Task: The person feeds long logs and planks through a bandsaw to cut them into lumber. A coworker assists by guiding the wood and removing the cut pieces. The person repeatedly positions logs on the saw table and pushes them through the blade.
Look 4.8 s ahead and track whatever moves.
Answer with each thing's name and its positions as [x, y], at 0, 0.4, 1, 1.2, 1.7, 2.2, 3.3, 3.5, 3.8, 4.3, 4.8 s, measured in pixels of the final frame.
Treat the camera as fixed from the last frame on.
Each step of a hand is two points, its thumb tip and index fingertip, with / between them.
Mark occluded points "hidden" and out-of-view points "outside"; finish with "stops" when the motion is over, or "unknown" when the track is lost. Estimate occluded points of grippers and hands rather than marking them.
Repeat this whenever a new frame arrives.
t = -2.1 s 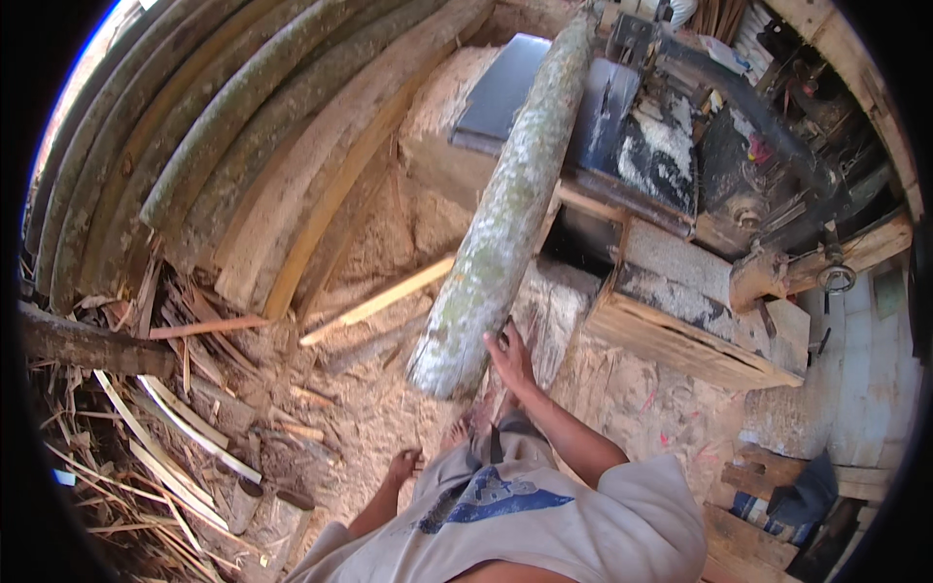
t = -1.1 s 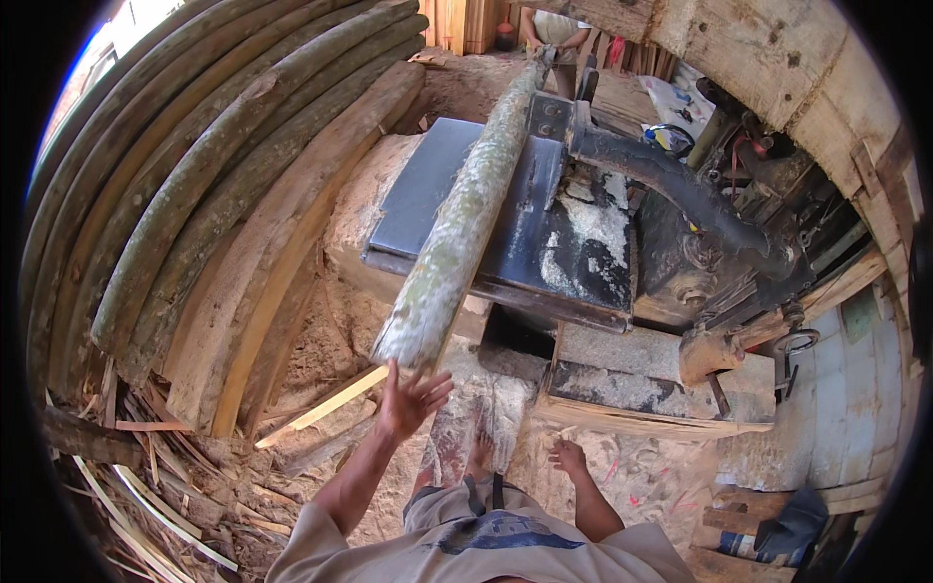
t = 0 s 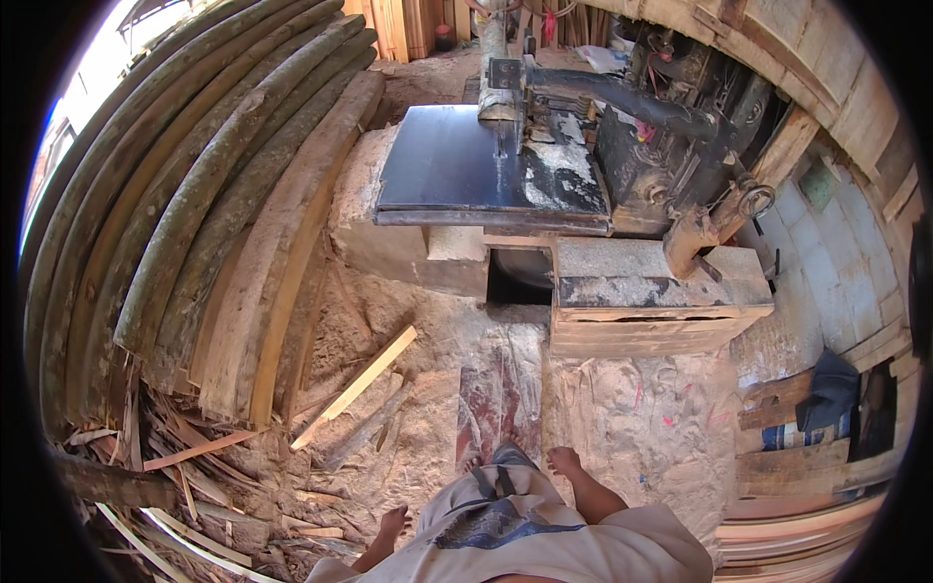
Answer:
lichen-covered log, sawn down to a plank: [497, 58] [497, 58] [497, 58] [497, 58] [505, 107] [503, 127] outside outside outside outside outside
left hand: [404, 504]/[407, 508] [429, 418]/[425, 419] [454, 255]/[449, 259] [457, 183]/[447, 189] [476, 217]/[460, 207] [461, 314]/[446, 288] [445, 528]/[434, 485] [442, 560]/[428, 516] outside/[425, 559] outside outside
right hand: [547, 453]/[545, 457] [532, 381]/[529, 383] [577, 88]/[585, 79] [569, 102]/[588, 90] [569, 104]/[586, 94] [513, 318]/[520, 314] [505, 574]/[516, 536] outside/[514, 563] outside outside outside

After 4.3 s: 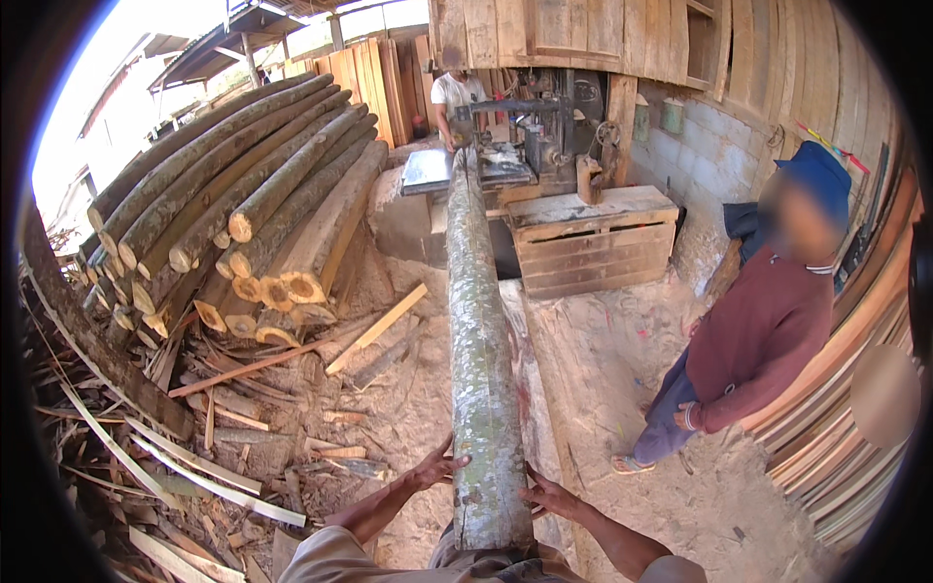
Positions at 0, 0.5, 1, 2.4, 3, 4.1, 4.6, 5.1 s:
lichen-covered log, sawn down to a plank: [477, 306] [455, 273] [439, 183] [459, 119] [459, 119] [476, 162] [486, 225] [525, 378]
long sawn plank with bark edge: hidden [518, 306] [480, 224] [427, 214] [409, 197] stops
left hand: [466, 465]/[450, 444] [477, 457]/[482, 459] [448, 247]/[421, 244] [417, 276]/[413, 281] [455, 210]/[443, 214] [466, 307]/[458, 297] [466, 391]/[456, 371] [523, 536]/[509, 510]
right hand: [521, 495]/[528, 470] [600, 523]/[591, 530] [682, 337]/[686, 351] [427, 288]/[429, 309] [488, 207]/[492, 207] [499, 317]/[506, 313] [512, 418]/[519, 397] [552, 550]/[559, 511]

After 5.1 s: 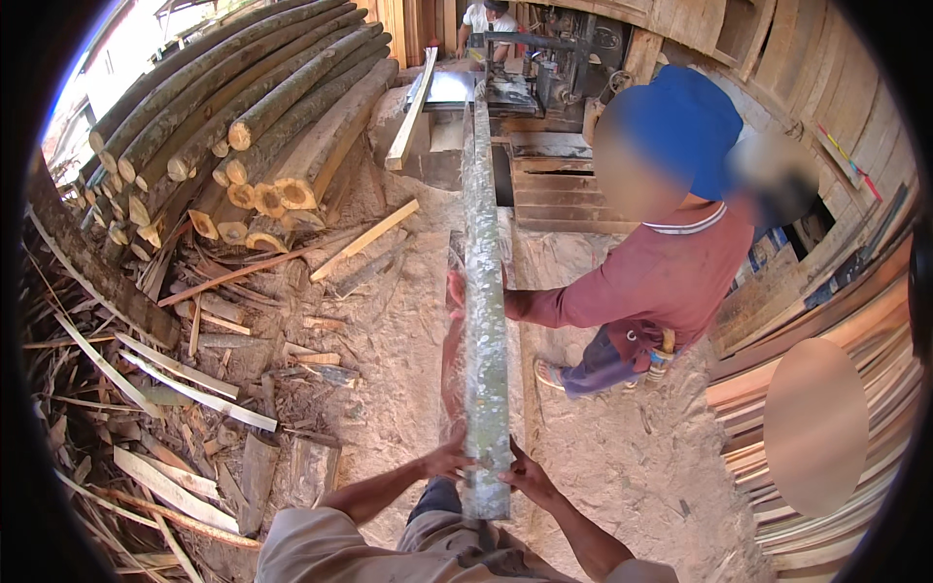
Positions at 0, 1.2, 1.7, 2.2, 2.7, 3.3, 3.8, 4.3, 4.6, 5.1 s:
lichen-covered log, sawn down to a plank: [484, 277] [457, 156] [472, 104] [477, 43] [477, 43] [477, 43] [477, 43] [477, 48] [476, 47] [473, 64]
left hand: [474, 454]/[466, 428] [444, 314]/[464, 325] [434, 171]/[404, 176] [454, 324]/[448, 338] [427, 187]/[422, 194] [437, 291]/[432, 298] [448, 163]/[440, 169] [470, 121]/[463, 120] [468, 147]/[464, 140] [461, 198]/[456, 188]
right hand: [498, 472]/[512, 434] [454, 329]/[459, 325] [471, 192]/[477, 194] [495, 208]/[501, 213] [530, 246]/[532, 253] [514, 240]/[518, 247] [512, 209]/[513, 216] [490, 124]/[495, 128] [479, 146]/[486, 150] [472, 201]/[481, 203]

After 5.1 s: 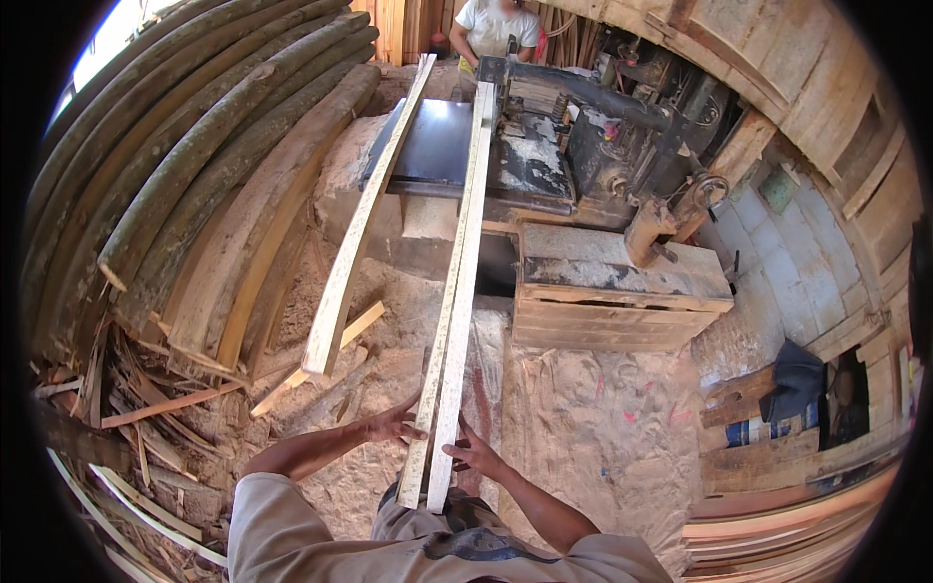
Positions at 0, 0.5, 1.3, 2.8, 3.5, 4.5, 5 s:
lichen-covered log, sawn down to a plank: [464, 270] outside outside hidden hidden hidden hidden
long sawn plank with bark edge: [364, 211] [364, 211] [364, 211] [364, 211] [364, 211] [462, 253] [449, 349]
left hand: [427, 438]/[422, 387] [409, 568]/[404, 515] outside [366, 483]/[368, 484] [441, 205]/[430, 204] [432, 402]/[425, 367] [409, 544]/[403, 501]
right hand: [444, 448]/[460, 414] [426, 565]/[441, 527] outside [531, 408]/[531, 404] [495, 232]/[498, 233] [443, 414]/[457, 388] [422, 556]/[437, 521]

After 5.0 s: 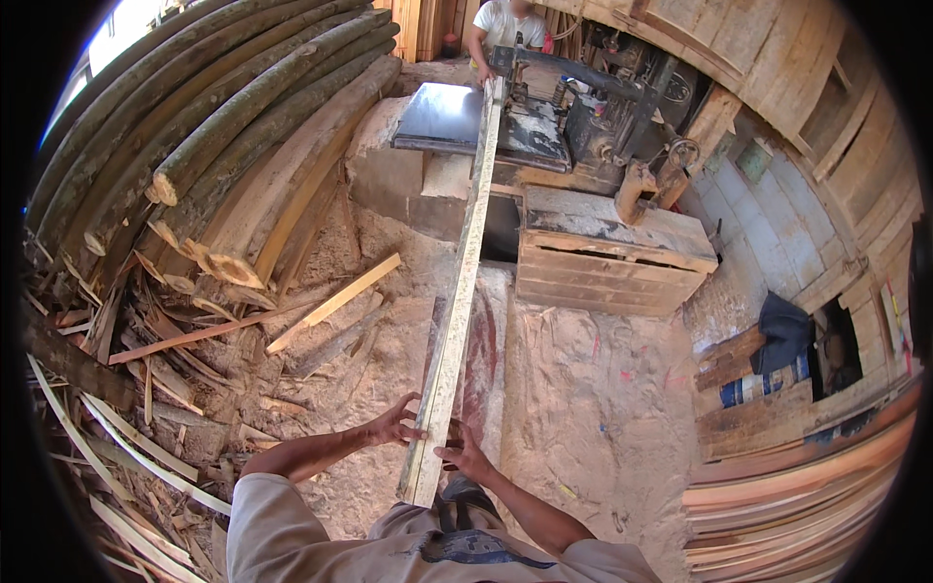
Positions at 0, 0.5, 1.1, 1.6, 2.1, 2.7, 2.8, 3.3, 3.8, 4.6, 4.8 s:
long sawn plank with bark edge: [466, 270] [448, 457] outside outside outside [543, 474] [543, 474] hidden hidden hidden hidden
green log with white spots: [251, 95] [251, 95] [251, 95] [251, 95] [251, 95] [251, 95] [251, 95] [251, 95] [250, 104] [250, 102] [255, 117]
left hand: [424, 436]/[420, 400] [410, 543]/[405, 501] outside/[482, 576] [471, 580]/[468, 580] outside/[348, 571] [315, 493]/[315, 485] [303, 464]/[304, 459] [258, 385]/[260, 387] [155, 204]/[156, 214] [162, 206]/[156, 224] [153, 191]/[139, 216]
right hand: [436, 451]/[451, 422] [422, 557]/[438, 522] outside outside outside [462, 543]/[462, 540] [447, 506]/[448, 501] [327, 307]/[332, 308] [220, 182]/[223, 204] [232, 182]/[219, 211] [229, 189]/[213, 213]

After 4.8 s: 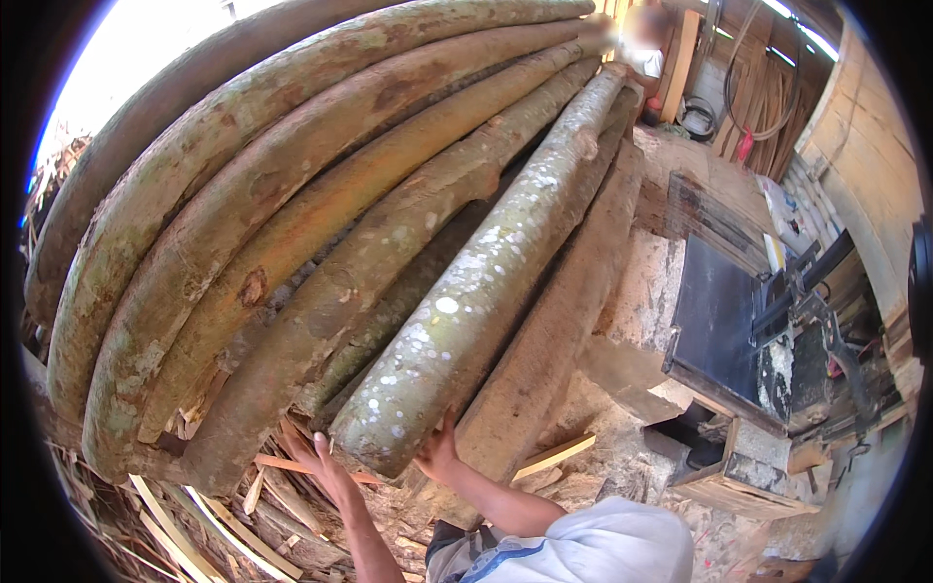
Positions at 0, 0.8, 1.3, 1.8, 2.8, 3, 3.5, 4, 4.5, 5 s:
green log with white spots: [496, 255] [519, 266] [546, 286] [533, 323] [643, 350] [613, 352] [625, 338] stops
thick brown log with peeling bark: [262, 182] [262, 182] [262, 182] [254, 256] [342, 200] [307, 201] [318, 228] [333, 267] [329, 300] [339, 325]
left hand: [320, 438]/[286, 434] [223, 412]/[190, 400] [218, 422]/[170, 440] [179, 435]/[140, 431] [188, 449]/[147, 431] [179, 445]/[142, 426] [160, 501]/[144, 488] [158, 518]/[151, 507] [184, 532]/[185, 519] [121, 495]/[119, 480]
right hand: [452, 407]/[411, 410] [457, 428]/[430, 423] [511, 463]/[503, 463] [504, 460]/[508, 455] [582, 500]/[560, 494] [562, 502]/[544, 500] [630, 463]/[625, 458] [303, 394]/[333, 348] [248, 402]/[329, 373] [243, 466]/[292, 439]

